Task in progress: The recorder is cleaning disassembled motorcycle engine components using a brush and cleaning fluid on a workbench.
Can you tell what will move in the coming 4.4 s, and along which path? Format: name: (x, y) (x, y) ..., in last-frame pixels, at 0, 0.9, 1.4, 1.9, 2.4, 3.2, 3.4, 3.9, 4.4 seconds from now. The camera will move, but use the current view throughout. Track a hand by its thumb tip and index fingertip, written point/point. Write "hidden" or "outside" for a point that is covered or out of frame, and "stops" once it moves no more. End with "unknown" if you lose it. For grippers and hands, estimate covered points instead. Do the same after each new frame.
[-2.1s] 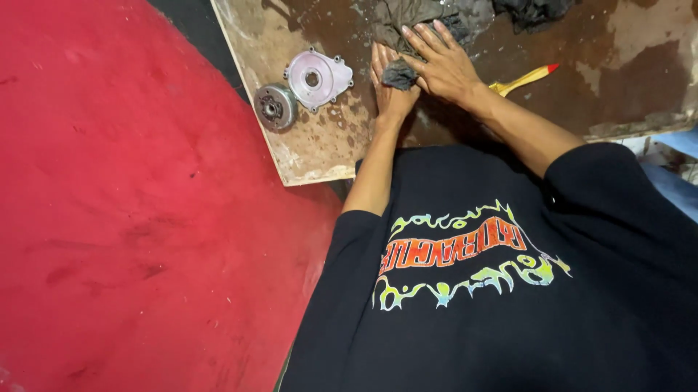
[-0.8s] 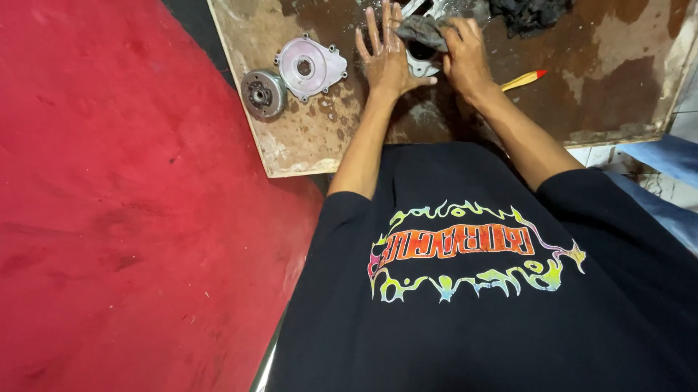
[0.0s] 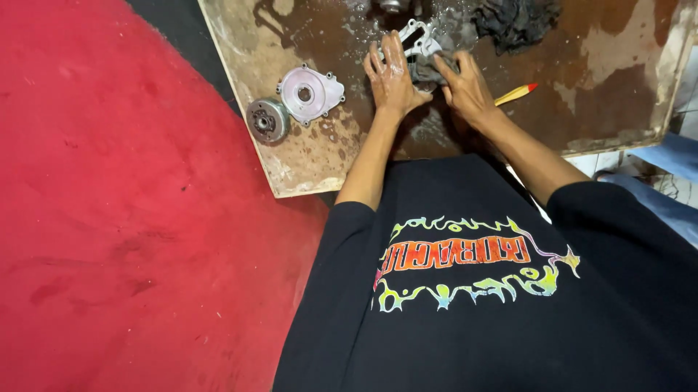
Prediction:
silver engine cylinder block: (418, 48) (411, 57) (403, 59) (411, 64) (400, 71) (398, 79) (398, 66) (398, 61) (404, 48)
grey-brown wiping rag: (430, 68) (430, 15) (400, 32) outside (397, 46) (404, 37) (388, 61) (499, 24) (423, 28)
left hand: (430, 93)/(389, 30) (424, 97)/(392, 28) (422, 95)/(391, 36) (404, 88)/(398, 41) (416, 94)/(420, 72) (442, 131)/(436, 117) (441, 140)/(432, 123) (388, 88)/(371, 67) (415, 84)/(394, 19)
right hand: (445, 81)/(432, 52) (432, 51)/(431, 28) (425, 50)/(412, 21) (476, 10)/(472, 18) (418, 39)/(393, 27) (381, 61)/(374, 51) (388, 95)/(369, 97) outside (424, 54)/(432, 32)

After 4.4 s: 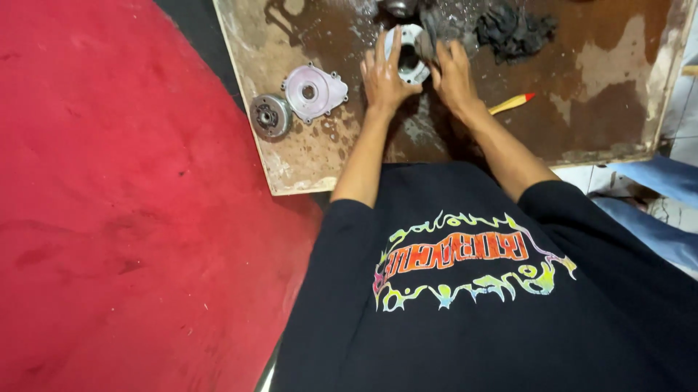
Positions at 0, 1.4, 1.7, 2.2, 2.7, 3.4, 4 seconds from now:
grey-brown wiping rag: (429, 37) (453, 14) (424, 47) (424, 48) (451, 50) (430, 74) (424, 69)
left hand: (417, 90)/(403, 25) (416, 91)/(380, 28) (416, 90)/(380, 28) (416, 90)/(380, 27) (422, 82)/(365, 34) (416, 97)/(381, 32) (421, 94)/(376, 32)
right hand: (428, 61)/(437, 41) (455, 19)/(457, 1) (429, 57)/(421, 35) (428, 56)/(419, 38) (449, 60)/(443, 44) (437, 81)/(427, 62) (426, 74)/(421, 61)

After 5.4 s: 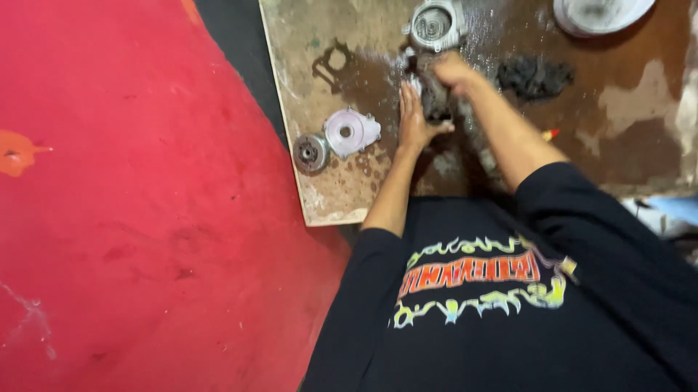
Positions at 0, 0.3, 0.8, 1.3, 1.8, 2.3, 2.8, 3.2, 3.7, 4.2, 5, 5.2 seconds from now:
silver engine cylinder block: (423, 96) (429, 90) (437, 107) (436, 104) (438, 92) (437, 102) (433, 94) (436, 100) (434, 100) (436, 125) (444, 126) (448, 122)
grey-brown wiping rag: (434, 93) (434, 85) (444, 109) (477, 146) (438, 97) (470, 92) (437, 92) (529, 106) (557, 115) stops
yellow paintbrush with red tip: (544, 136) (544, 136) (544, 136) (544, 136) (544, 136) (544, 136) (544, 136) (544, 136) (526, 157) (515, 158) (495, 121) (491, 116)
left hand: (450, 128)/(406, 82) (439, 128)/(413, 93) (426, 130)/(413, 103) (426, 137)/(411, 110) (424, 133)/(413, 103) (435, 134)/(412, 105) (433, 131)/(411, 100) (439, 131)/(433, 100) (450, 123)/(439, 104) (440, 132)/(436, 118) (445, 124)/(436, 111) (448, 126)/(437, 112)
right hand: (425, 68)/(425, 65) (441, 101)/(433, 81) (456, 112)/(446, 105) (483, 147)/(486, 128) (435, 123)/(430, 111) (469, 113)/(465, 86) (445, 105)/(444, 95) (533, 117)/(544, 101) (539, 152)/(547, 137) (535, 159)/(536, 154) (503, 133)/(523, 116) (508, 127)/(520, 116)

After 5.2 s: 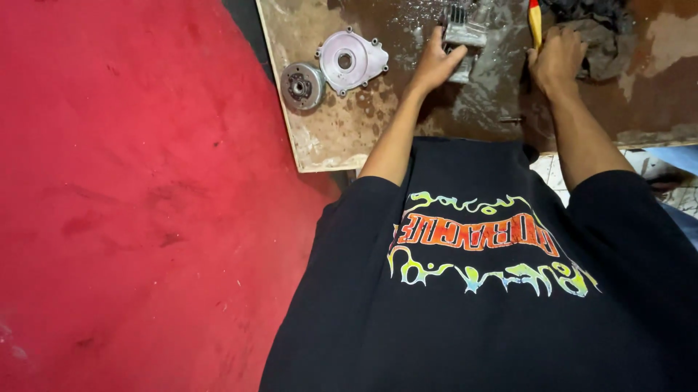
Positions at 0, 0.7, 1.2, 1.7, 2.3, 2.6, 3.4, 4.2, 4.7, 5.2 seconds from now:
silver engine cylinder block: (464, 40) (466, 37) (463, 38) (454, 42) (446, 38) (443, 41) (442, 40) (450, 28) (458, 32) (463, 28)
yellow paintbrush with red tip: (536, 33) (613, 61) (647, 61) outside outside outside outside outside outside outside
left hand: (463, 46)/(451, 26) (466, 39)/(459, 25) (463, 39)/(455, 25) (455, 46)/(447, 28) (445, 46)/(441, 27) (442, 49)/(439, 28) (439, 50)/(437, 31) (446, 41)/(444, 22) (461, 37)/(451, 16) (467, 31)/(457, 10)
right hand: (531, 50)/(548, 35) (587, 58)/(593, 53) (635, 47)/(636, 39) outside outside outside outside unknown

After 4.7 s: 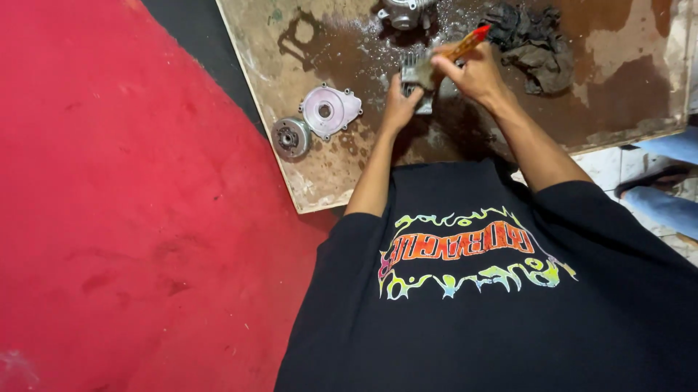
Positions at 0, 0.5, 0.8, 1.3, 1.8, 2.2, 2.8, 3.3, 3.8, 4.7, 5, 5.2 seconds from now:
silver engine cylinder block: (418, 84) (421, 80) (419, 73) (418, 83) (419, 76) (418, 77) (419, 79) (418, 77) (421, 81) (424, 76) (425, 63) (428, 63)
yellow paintbrush with red tip: (447, 56) (433, 41) (441, 31) (419, 48) (423, 28) (438, 33) (433, 26) (445, 29) (417, 24) (445, 61) (460, 47) (451, 35)
left hand: (421, 88)/(409, 73) (425, 82)/(413, 67) (427, 82)/(413, 69) (430, 84)/(415, 66) (427, 84)/(414, 72) (426, 84)/(411, 70) (426, 85)/(412, 69) (429, 83)/(414, 68) (430, 87)/(414, 71) (429, 78)/(423, 66) (434, 69)/(427, 67) (435, 64)/(421, 68)
right hand: (434, 66)/(434, 57) (422, 56)/(421, 45) (425, 51)/(423, 42) (405, 54)/(404, 44) (414, 46)/(412, 37) (426, 58)/(422, 49) (415, 39)/(416, 31) (427, 41)/(424, 34) (414, 37)/(417, 30) (426, 65)/(425, 55) (449, 66)/(445, 54) (430, 46)/(430, 32)

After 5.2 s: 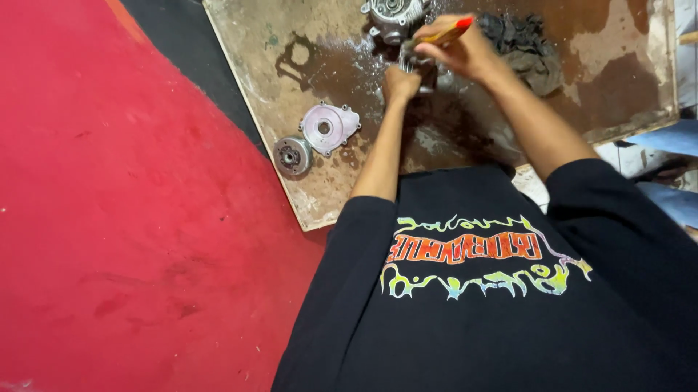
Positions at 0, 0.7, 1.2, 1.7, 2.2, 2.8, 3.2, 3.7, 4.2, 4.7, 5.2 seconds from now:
yellow paintbrush with red tip: (437, 38) (456, 53) (444, 41) (447, 44) (447, 36) (433, 29) (437, 21) (432, 30) (438, 51) (450, 73) (457, 90)
left hand: (425, 68)/(412, 73) (426, 59)/(414, 58) (397, 55)/(402, 65) (390, 56)/(401, 75) (392, 61)/(402, 78) (392, 53)/(405, 78) (391, 53)/(403, 78) (390, 51)/(406, 79) (394, 57)/(406, 74) (413, 60)/(409, 72) (417, 76)/(403, 78)
right hand: (418, 50)/(417, 37) (441, 52)/(442, 49) (431, 47)/(434, 46) (434, 49)/(437, 51) (437, 35)/(437, 42) (427, 23)/(426, 28) (424, 17)/(425, 24) (421, 29)/(423, 37) (422, 50)/(425, 57) (435, 72)/(437, 77) (441, 76)/(441, 78)

